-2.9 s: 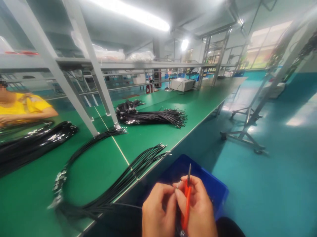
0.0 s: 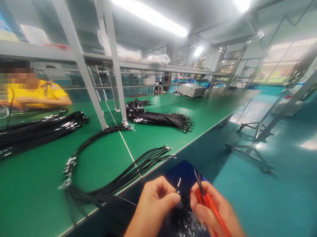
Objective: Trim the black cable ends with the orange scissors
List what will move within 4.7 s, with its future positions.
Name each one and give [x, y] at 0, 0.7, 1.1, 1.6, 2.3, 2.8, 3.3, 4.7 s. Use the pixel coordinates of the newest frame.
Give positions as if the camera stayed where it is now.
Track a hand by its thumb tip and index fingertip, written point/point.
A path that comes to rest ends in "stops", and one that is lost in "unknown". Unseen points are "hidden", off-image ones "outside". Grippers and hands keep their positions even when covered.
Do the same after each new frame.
orange-handled scissors: [206, 201] [210, 203] [208, 197] [211, 200] [208, 204] [196, 207] [199, 206] [190, 205]
black cable: hidden hidden [121, 187] [131, 201] [139, 203] [136, 201] [134, 201] [130, 201]
left hand: [181, 196]/[172, 199] [169, 189]/[172, 190] [141, 177]/[145, 175] [178, 182]/[180, 181] [186, 200]/[186, 208] [184, 191]/[179, 197] [183, 191]/[178, 194] [177, 192]/[171, 200]
right hand: [195, 203]/[192, 192] [193, 189]/[200, 183] [191, 185]/[197, 180] [193, 184]/[198, 181] [191, 188]/[196, 184] [183, 190]/[188, 190] [186, 193]/[186, 189] [178, 187]/[183, 181]

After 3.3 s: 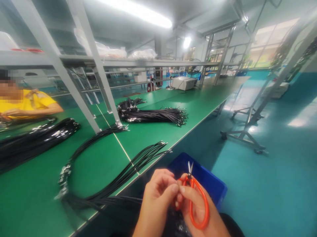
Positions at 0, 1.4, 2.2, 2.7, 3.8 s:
orange-handled scissors: [194, 194] [186, 195] [182, 201] [178, 202] [181, 205]
black cable: [131, 199] [129, 200] [124, 198] [127, 195] [128, 196]
left hand: [179, 183]/[175, 186] [174, 185]/[169, 193] [163, 176]/[164, 182] [166, 181]/[168, 184] [168, 179]/[169, 182]
right hand: [181, 184]/[182, 181] [174, 180]/[179, 174] [175, 197]/[174, 192] [160, 198]/[164, 198] [167, 209]/[172, 204]

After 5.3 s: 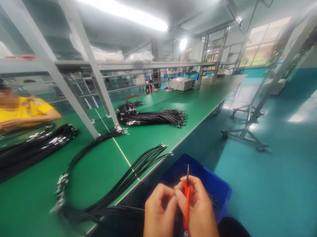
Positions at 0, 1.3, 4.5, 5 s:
orange-handled scissors: [188, 197] [197, 195] hidden hidden
black cable: [133, 208] [122, 209] [134, 203] [134, 203]
left hand: [178, 192]/[178, 201] [169, 189]/[167, 197] [177, 192]/[181, 201] [177, 193]/[180, 204]
right hand: [177, 186]/[181, 180] [187, 196]/[183, 187] unknown

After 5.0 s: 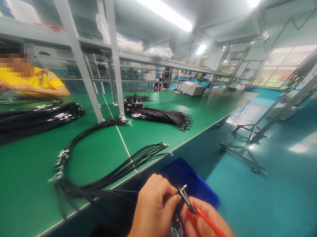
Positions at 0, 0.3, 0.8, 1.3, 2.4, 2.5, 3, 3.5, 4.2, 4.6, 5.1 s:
orange-handled scissors: hidden hidden [205, 198] [206, 203] [199, 193] [198, 200] [199, 205] [197, 199] [198, 201] [194, 195] [191, 202]
black cable: hidden hidden [116, 180] [137, 184] [132, 190] [133, 190] [133, 190] [130, 190] [125, 192] [130, 190] [127, 190]
left hand: [172, 192]/[174, 203] [173, 193]/[175, 201] [139, 164]/[141, 165] [181, 190]/[186, 194] [188, 201]/[177, 203] [184, 196]/[176, 201] [180, 187]/[176, 193] [173, 187]/[178, 179] [167, 184]/[175, 186] [176, 195]/[173, 201] [176, 192]/[169, 198]

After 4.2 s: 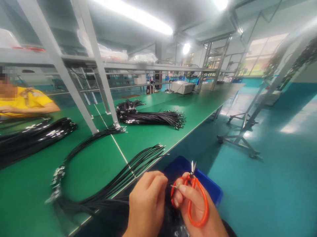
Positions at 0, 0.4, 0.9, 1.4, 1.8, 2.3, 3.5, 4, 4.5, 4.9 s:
orange-handled scissors: [194, 194] [189, 189] [188, 197] [182, 206] [197, 198] [196, 197] [192, 201] [183, 204] [175, 207] [177, 207]
left hand: [165, 184]/[172, 184] [174, 192]/[172, 199] [173, 190]/[168, 196] [165, 182]/[163, 189] [168, 188]/[171, 195] [171, 191]/[175, 200] [172, 193]/[169, 200] [161, 180]/[160, 184] [165, 185]/[166, 189] [167, 185]/[168, 191]
right hand: [180, 182]/[181, 179] [174, 177]/[179, 174] [172, 183]/[178, 180] [177, 192]/[175, 192] [180, 183]/[187, 183] [178, 185]/[184, 182] [175, 186]/[179, 185] unknown

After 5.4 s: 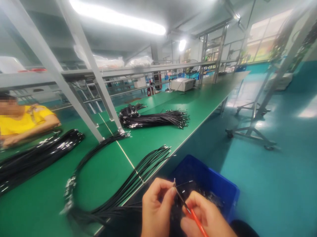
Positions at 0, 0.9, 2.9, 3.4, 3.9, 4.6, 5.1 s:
orange-handled scissors: [194, 208] [204, 199] [200, 211] [202, 206] [205, 202] [204, 196] [196, 205]
left hand: [174, 187]/[176, 191] [180, 191]/[182, 195] [179, 193]/[177, 198] [181, 194]/[182, 198] [181, 195]/[180, 198] [185, 191]/[187, 204] [179, 192]/[176, 195]

